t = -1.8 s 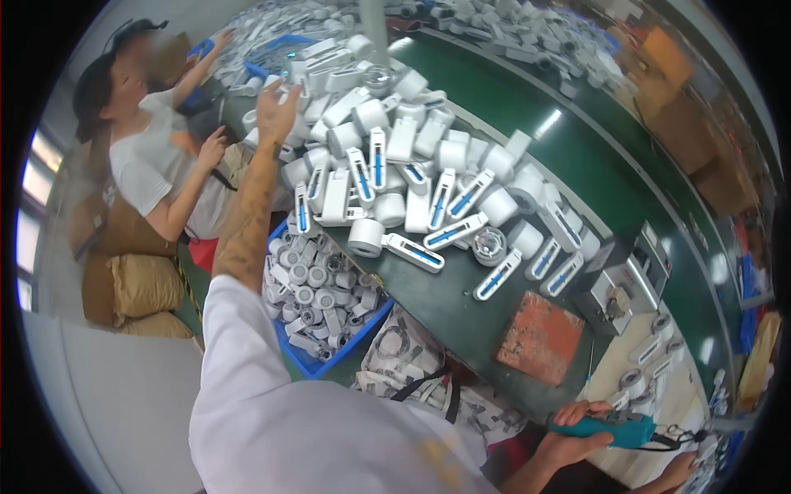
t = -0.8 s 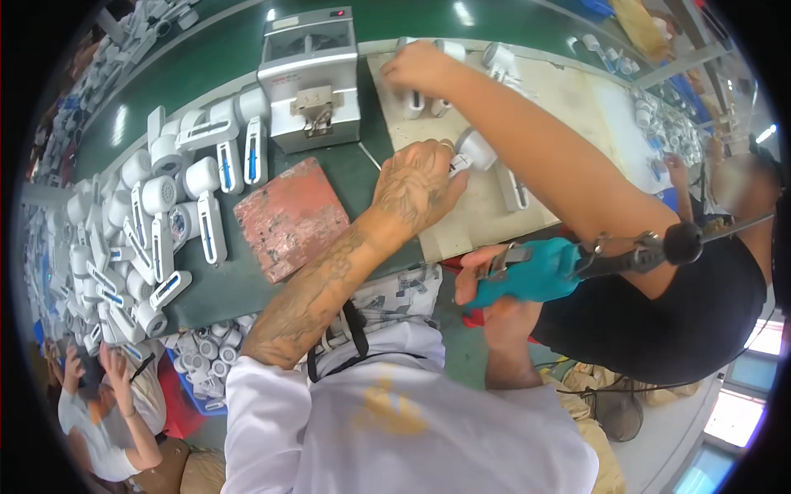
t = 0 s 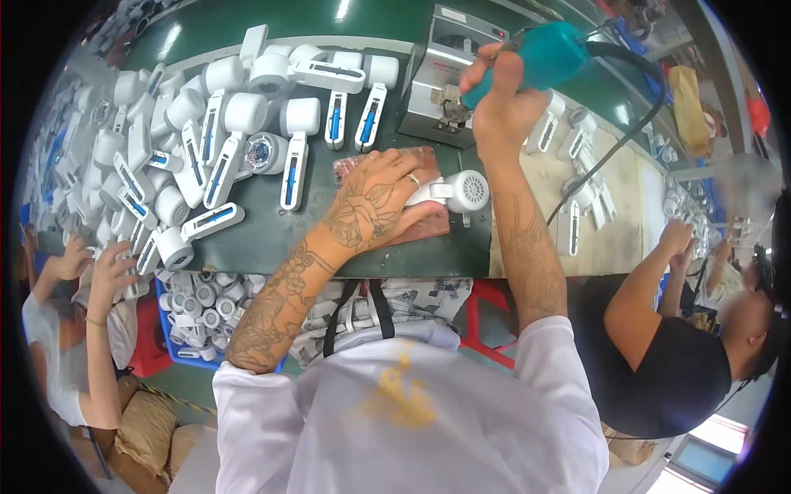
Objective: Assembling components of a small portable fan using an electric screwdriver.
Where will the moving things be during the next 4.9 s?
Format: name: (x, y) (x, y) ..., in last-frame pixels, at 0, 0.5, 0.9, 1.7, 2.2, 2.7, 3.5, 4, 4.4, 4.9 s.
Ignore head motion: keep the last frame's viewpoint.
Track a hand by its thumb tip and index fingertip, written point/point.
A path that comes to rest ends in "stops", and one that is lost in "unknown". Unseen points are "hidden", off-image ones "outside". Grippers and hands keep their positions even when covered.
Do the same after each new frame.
teal electric screwdriver: (531, 64) (540, 110) (523, 123) (525, 69) (535, 142) (531, 158) (562, 266) (569, 289) (571, 318) (571, 263)
white portable fan: (440, 191) (437, 190) (433, 191) (433, 191) (433, 190) (433, 188) (138, 239) hidden hidden hidden
white portable fan: hidden hidden hidden hidden hidden hidden (525, 118) (525, 118) (515, 101) (480, 186)
left hand: (434, 208)/(431, 173) (435, 207)/(427, 172) (436, 208)/(428, 169) (424, 198)/(429, 174) (427, 197)/(429, 170) (431, 202)/(432, 175) (168, 240)/(144, 236) (485, 188)/(486, 155) (526, 111)/(504, 94) (470, 200)/(468, 183)
right hand: (510, 58)/(486, 56) (519, 95)/(482, 97) (509, 127)/(472, 120) (504, 60)/(478, 65) (535, 148)/(483, 127) (528, 164)/(488, 156) (585, 289)/(530, 244) (560, 323)/(507, 267) (559, 342)/(524, 294) (567, 281)/(527, 240)

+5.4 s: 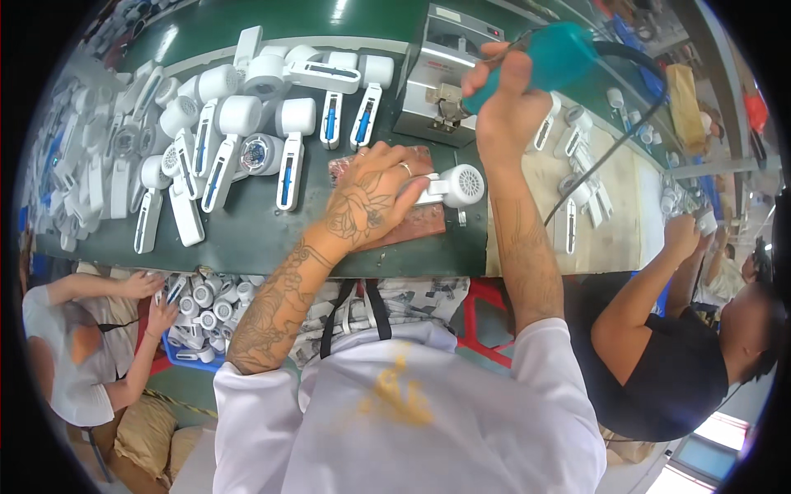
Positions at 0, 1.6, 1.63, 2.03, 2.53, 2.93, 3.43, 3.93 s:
teal electric screwdriver: (534, 64) (528, 64) (526, 63) (524, 84) (527, 146) (522, 145) (570, 271) (564, 272)
white portable fan: (435, 189) (432, 186) (431, 187) (431, 187) (431, 186) (423, 187) (187, 207) (181, 176)
left hand: (418, 185)/(423, 173) (419, 182)/(421, 172) (419, 182)/(421, 172) (420, 190)/(415, 176) (425, 193)/(417, 176) (419, 197)/(414, 177) (208, 237)/(186, 220) (189, 208)/(173, 188)
right hand: (525, 57)/(486, 58) (509, 60)/(478, 66) (505, 55)/(476, 60) (515, 70)/(477, 82) (523, 150)/(475, 139) (506, 153)/(469, 145) (599, 293)/(541, 248) (567, 295)/(513, 249)

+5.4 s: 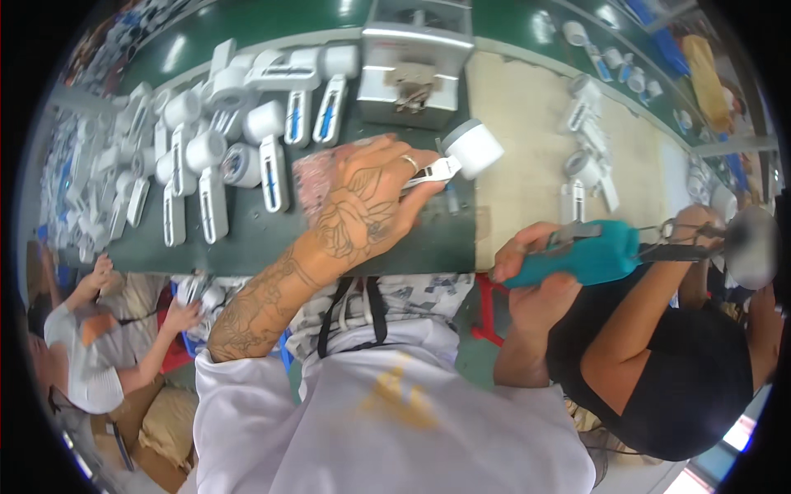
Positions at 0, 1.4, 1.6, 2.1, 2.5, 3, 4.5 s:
teal electric screwdriver: (575, 256) (469, 70) (457, 77) (483, 43) (464, 20) (487, 107) (593, 285)
white portable fan: (440, 168) (407, 176) (407, 177) (410, 175) (411, 175) (410, 172) (139, 222)
left hand: (438, 186)/(434, 163) (396, 177)/(394, 161) (395, 176)/(391, 163) (397, 178)/(398, 159) (396, 178)/(397, 160) (395, 185)/(394, 159) (251, 173)/(244, 160)
right hand: (571, 290)/(522, 230) (438, 73)/(416, 79) (425, 84)/(413, 94) (450, 29)/(424, 47) (427, 15)/(416, 36) (466, 111)/(432, 102) (586, 318)/(541, 251)

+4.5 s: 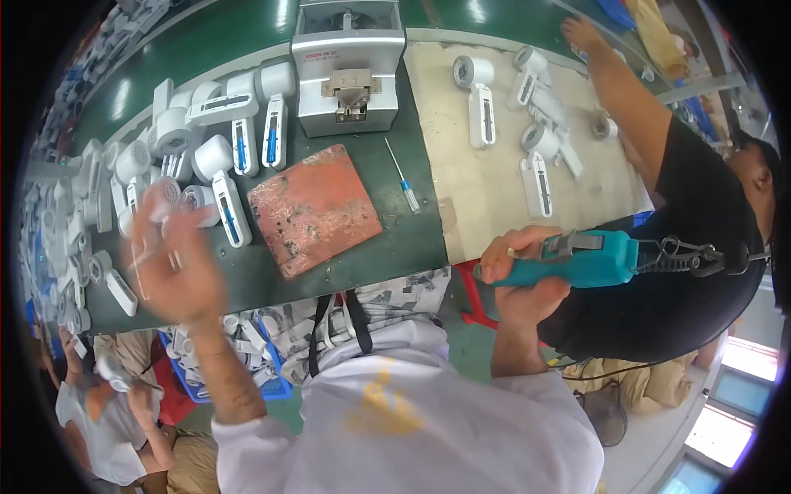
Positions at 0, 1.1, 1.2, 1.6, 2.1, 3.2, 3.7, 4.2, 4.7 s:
teal electric screwdriver: (569, 261) (526, 161) (474, 73) (393, 18) (397, 67) (398, 20) (420, 102) (416, 117) (506, 184)
white portable fan: (478, 101) (359, 191) (357, 186) (359, 188) (358, 187) (357, 188) (353, 187) (351, 190) (360, 207)
left hand: (200, 219)/(191, 207) (342, 204)/(337, 184) (338, 195)/(334, 177) (343, 194)/(341, 176) (339, 193)/(339, 170) (337, 193)/(338, 178) (341, 202)/(338, 177) (343, 203)/(336, 179) (361, 234)/(344, 207)
right hand: (568, 296)/(507, 236) (531, 175)/(442, 131) (460, 71)/(400, 64) (353, 19)/(345, 35) (362, 69)/(340, 82) (357, 17)/(349, 37) (401, 115)/(362, 109) (385, 142)/(367, 141) (565, 199)/(460, 158)

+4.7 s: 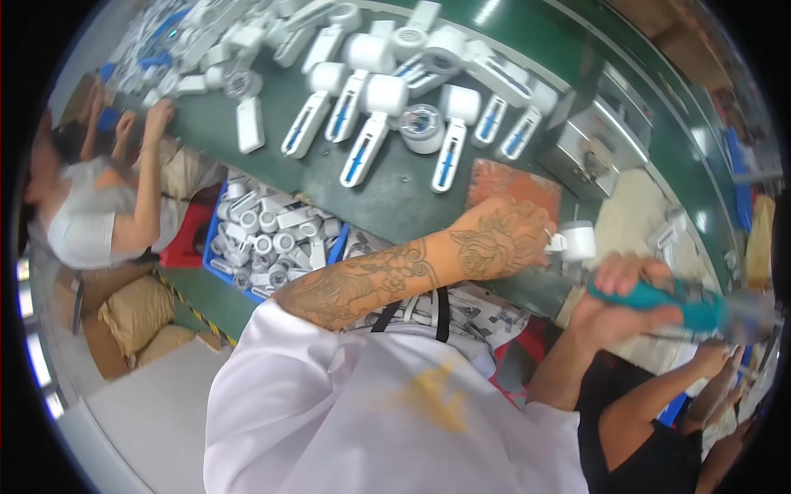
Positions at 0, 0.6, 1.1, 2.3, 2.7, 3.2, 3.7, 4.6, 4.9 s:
teal electric screwdriver: (661, 300) (624, 330) (617, 331) (633, 394) (645, 342) (678, 158) (666, 175) (651, 188) (673, 152)
white portable fan: (552, 242) (268, 131) (257, 113) (280, 104) stops
white portable fan: (645, 297) (645, 297) (645, 297) (640, 279) (589, 249) (563, 226) stops
left hand: (538, 260)/(541, 233) (255, 141)/(287, 153) (280, 125)/(257, 127) (634, 295)/(623, 273) (569, 254)/(571, 235) (546, 219)/(553, 207) stops
right hand: (680, 328)/(650, 268) (636, 359)/(607, 302) (629, 360)/(601, 299) (633, 390)/(613, 363) (647, 358)/(619, 309) (675, 143)/(643, 131) (665, 160)/(625, 150) (648, 178)/(611, 173) (667, 141)/(637, 132)

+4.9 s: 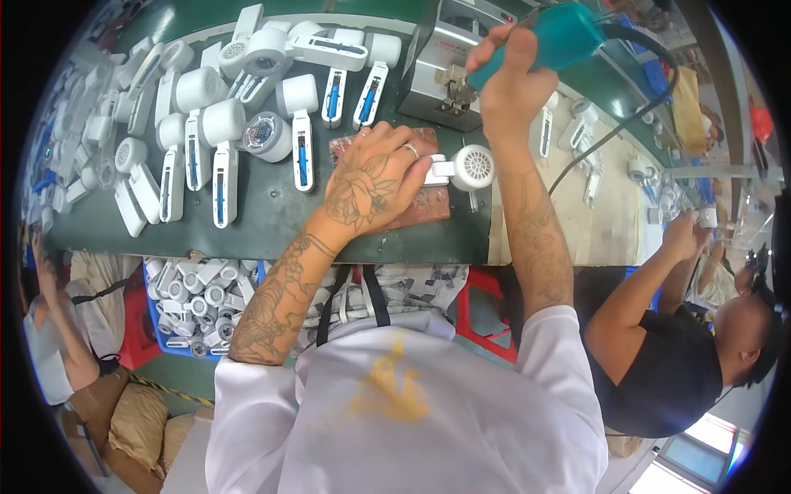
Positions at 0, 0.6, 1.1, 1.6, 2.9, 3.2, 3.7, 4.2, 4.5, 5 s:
teal electric screwdriver: (541, 44) (559, 124) (546, 142) (543, 140) (574, 269) (580, 289) (592, 246) (553, 51) (533, 51) (546, 96)
white portable fan: (545, 126) (545, 126) (545, 126) (545, 126) (545, 126) (536, 114) (486, 168) (445, 168) stops
left hand: (423, 164)/(431, 152) (431, 180)/(424, 158) (430, 179)/(426, 155) (432, 179)/(429, 155) (470, 136)/(453, 97) (544, 126)/(528, 105) (477, 181)/(477, 162) (427, 171)/(430, 154) stops
right hand: (527, 35)/(491, 41) (560, 121)/(496, 105) (547, 151)/(489, 124) (544, 148)/(488, 130) (563, 297)/(525, 245) (567, 313)/(538, 266) (598, 258)/(555, 218) (540, 39)/(500, 39) (513, 39)/(483, 52) (519, 89)/(481, 91)

